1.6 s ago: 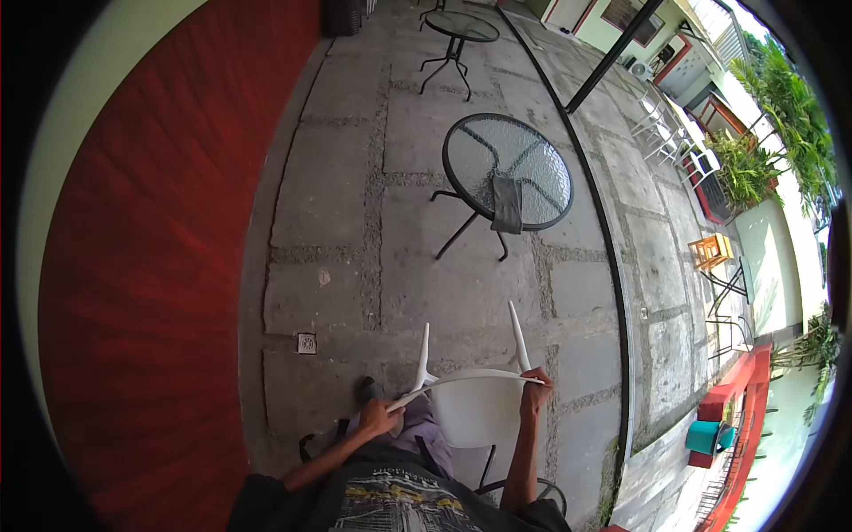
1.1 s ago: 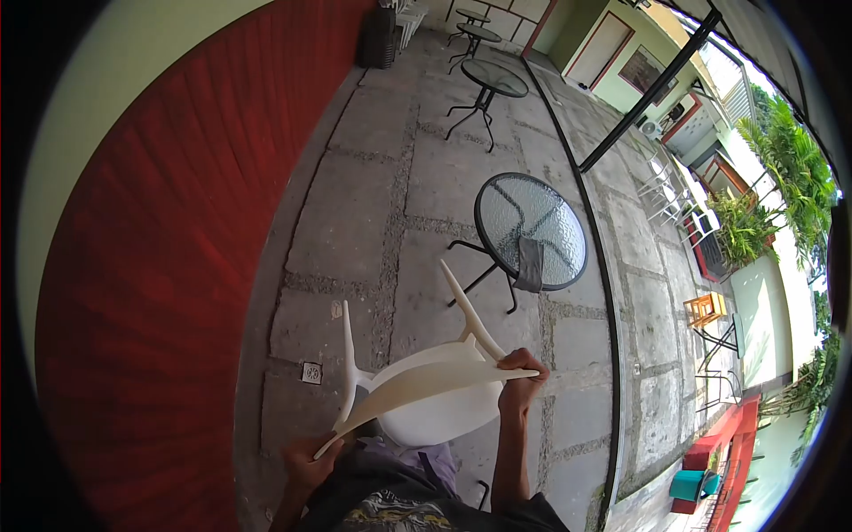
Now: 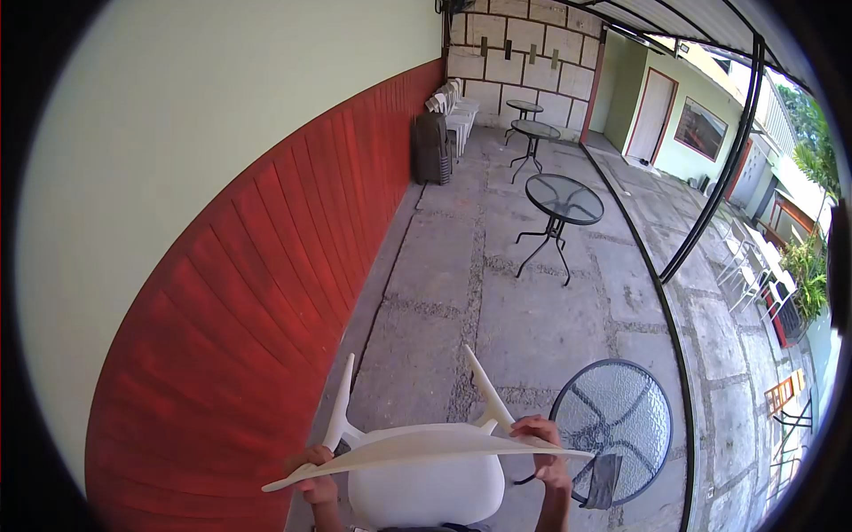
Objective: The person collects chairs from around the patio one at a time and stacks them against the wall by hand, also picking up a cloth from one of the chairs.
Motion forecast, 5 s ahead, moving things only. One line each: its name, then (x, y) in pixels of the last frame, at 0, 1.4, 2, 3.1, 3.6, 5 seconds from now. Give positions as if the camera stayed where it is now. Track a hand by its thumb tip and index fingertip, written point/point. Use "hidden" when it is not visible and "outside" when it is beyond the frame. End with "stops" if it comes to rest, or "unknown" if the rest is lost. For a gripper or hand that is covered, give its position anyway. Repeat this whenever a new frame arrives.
white plastic chair: (426, 468) (494, 149) (502, 121) (501, 97) (495, 88) (475, 80)
left hand: (297, 485)/(323, 467) (475, 124)/(466, 131) (487, 102)/(482, 106) (493, 84)/(490, 87) (490, 76)/(488, 77) (473, 74)/(471, 74)
right hand: (546, 459)/(530, 443) (539, 136)/(543, 150) (533, 112)/(536, 121) (521, 90)/(524, 95) (515, 84)/(516, 86) (484, 72)/(482, 76)

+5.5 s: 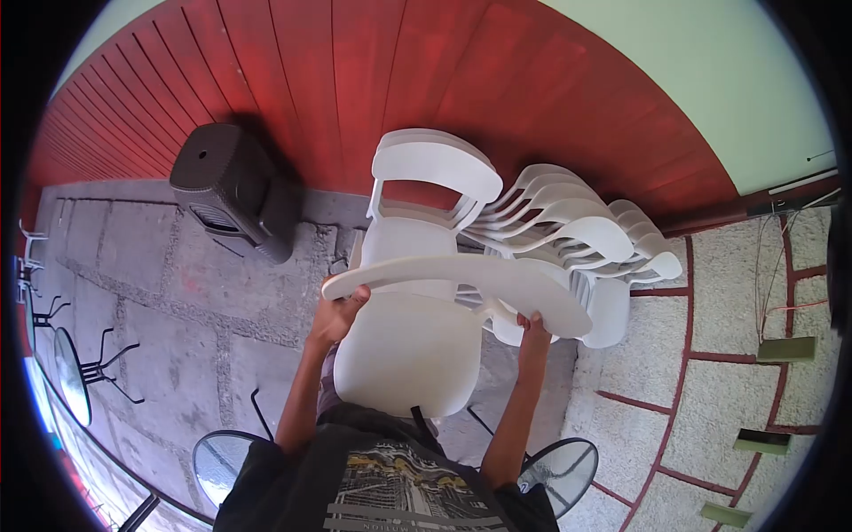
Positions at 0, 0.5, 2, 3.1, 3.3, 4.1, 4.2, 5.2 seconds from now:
white plastic chair: (413, 332) (432, 296) (415, 241) (399, 260) (399, 260) (399, 260) (399, 260) hidden
left hand: (368, 287)/(364, 287) (395, 210)/(391, 223) (454, 348)/(445, 351) (388, 381)/(382, 387) (345, 382)/(347, 381) (179, 301)/(189, 310) (162, 294)/(170, 302) (67, 248)/(72, 253)
right hand: (532, 309)/(532, 303) (524, 234)/(527, 231) (476, 204)/(475, 208) (427, 272)/(432, 270) (357, 306)/(360, 302) (217, 260)/(222, 262) (192, 249)/(197, 250) (98, 227)/(101, 228)

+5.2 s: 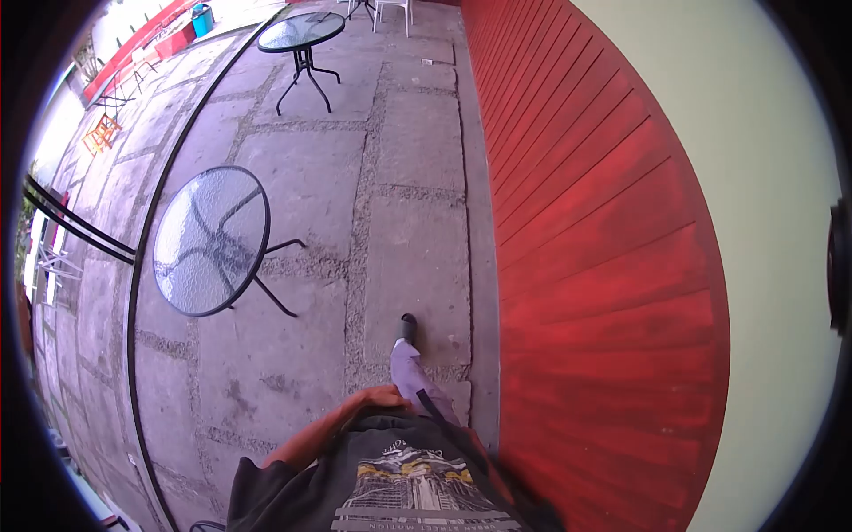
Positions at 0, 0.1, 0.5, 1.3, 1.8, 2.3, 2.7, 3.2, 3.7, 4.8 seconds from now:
left hand: (412, 408)/(405, 413) (423, 367)/(417, 372) (390, 206)/(390, 213) outside outside outside outside outside outside outside
right hand: (451, 433)/(449, 429) (461, 400)/(459, 398) (463, 207)/(461, 209) (431, 60)/(429, 62) (450, 17)/(448, 19) (443, 4)/(442, 5) (452, 3)/(451, 5) outside outside outside

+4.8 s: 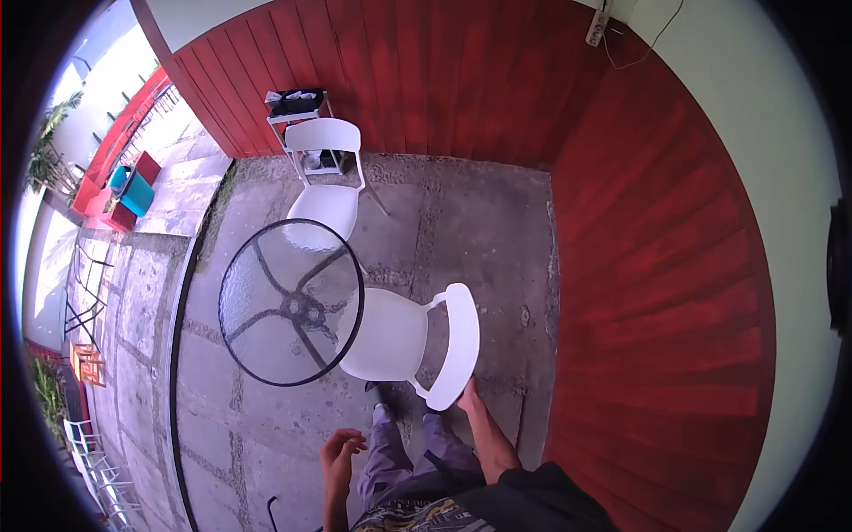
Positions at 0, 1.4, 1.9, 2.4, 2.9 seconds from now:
white plastic chair: (402, 339) (421, 357) (502, 463) outside outside
left hand: (353, 443)/(359, 439) (360, 369)/(369, 367) (516, 456)/(525, 434) outside unknown
right hand: (465, 369)/(453, 367) (444, 366)/(433, 365) outside/(508, 529) outside unknown

